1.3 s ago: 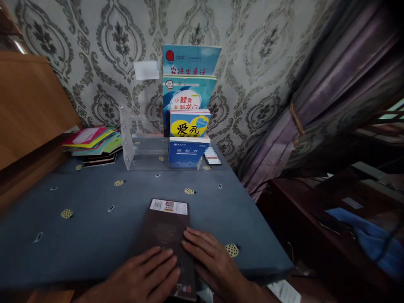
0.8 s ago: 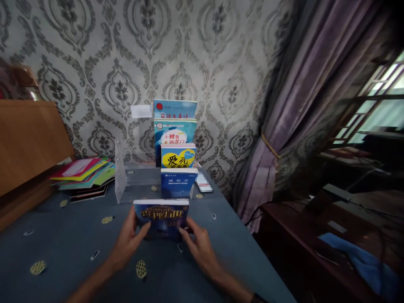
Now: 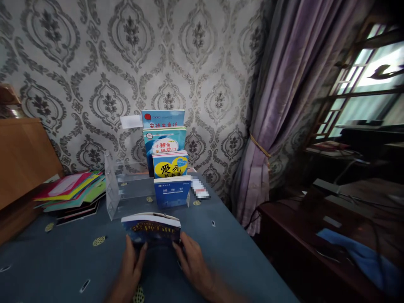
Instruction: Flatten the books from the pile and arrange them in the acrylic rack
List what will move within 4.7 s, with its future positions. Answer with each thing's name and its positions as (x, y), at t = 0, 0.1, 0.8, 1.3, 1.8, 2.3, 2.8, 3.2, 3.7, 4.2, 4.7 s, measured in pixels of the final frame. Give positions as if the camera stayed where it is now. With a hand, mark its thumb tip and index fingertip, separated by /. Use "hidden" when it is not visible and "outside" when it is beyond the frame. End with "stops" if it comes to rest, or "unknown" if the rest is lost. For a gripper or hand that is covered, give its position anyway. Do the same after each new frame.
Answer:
dark blue book with gold title: (153, 231) (152, 232) (151, 230) (166, 211) (162, 212) (162, 213) (166, 209) (166, 209) (166, 208) (167, 207) (170, 202)
right hand: (176, 243)/(170, 237) (176, 243)/(170, 238) (178, 240)/(170, 234) (183, 223)/(180, 222) (181, 227)/(179, 228) (181, 227)/(178, 225) (181, 222)/(179, 217) (181, 221)/(178, 215) (181, 220)/(177, 216) (182, 218)/(178, 213) (187, 212)/(183, 206)

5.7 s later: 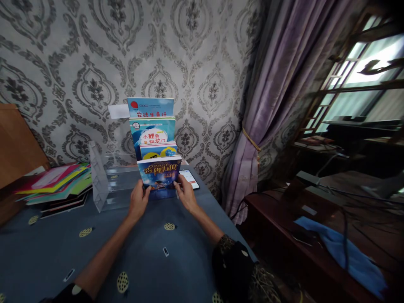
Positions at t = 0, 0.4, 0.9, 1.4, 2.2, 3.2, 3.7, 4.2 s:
dark blue book with gold title: (160, 176) (156, 178) (152, 175) (151, 174) (156, 176) (159, 178) stops

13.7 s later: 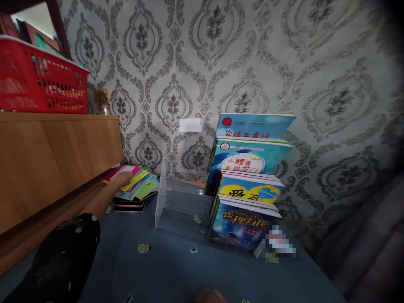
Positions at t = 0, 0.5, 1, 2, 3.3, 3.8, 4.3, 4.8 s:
pink book: (122, 173) (124, 186) (110, 200) outside outside outside outside outside
left hand: (135, 180)/(135, 176) (128, 195)/(128, 186) (119, 211)/(125, 194) outside (178, 281)/(179, 262) (203, 282)/(211, 267) (210, 282)/(220, 268) (218, 291)/(228, 278)

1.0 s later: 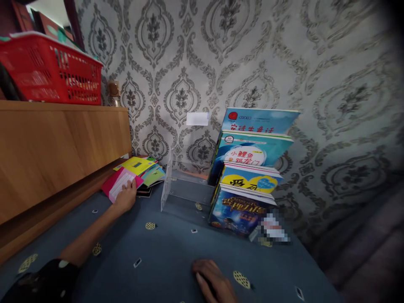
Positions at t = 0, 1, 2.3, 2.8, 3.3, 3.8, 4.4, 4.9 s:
pink book: (121, 184) (157, 277) outside outside outside outside outside outside
left hand: (130, 195)/(134, 181) outside (181, 253)/(182, 239) (201, 255)/(210, 245) (208, 255)/(218, 246) (214, 262)/(224, 253) (216, 279)/(228, 276) outside
right hand: (198, 279)/(190, 268) (200, 273)/(191, 267) (210, 272)/(207, 253) (212, 272)/(208, 255) (224, 259)/(214, 250) (227, 256)/(217, 235) (221, 254)/(215, 240) (221, 253)/(214, 241)

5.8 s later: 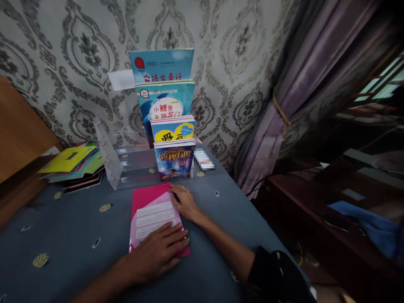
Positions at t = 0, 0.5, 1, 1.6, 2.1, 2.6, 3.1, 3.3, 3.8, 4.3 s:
left hand: (179, 261)/(192, 241) (179, 254)/(191, 236) (179, 254)/(189, 239) (179, 255)/(178, 247) (172, 273)/(181, 253) (123, 293)/(145, 266) (118, 297)/(139, 268) (118, 297)/(138, 267) (119, 292)/(142, 266) (117, 283)/(137, 261)
right hand: (172, 197)/(166, 192) (171, 198)/(166, 191) (172, 198)/(166, 192) (197, 256)/(180, 244) (196, 260)/(179, 251) (194, 260)/(178, 252) (152, 296)/(135, 270) (135, 296)/(121, 262) (133, 236)/(122, 225) (132, 211)/(127, 200)

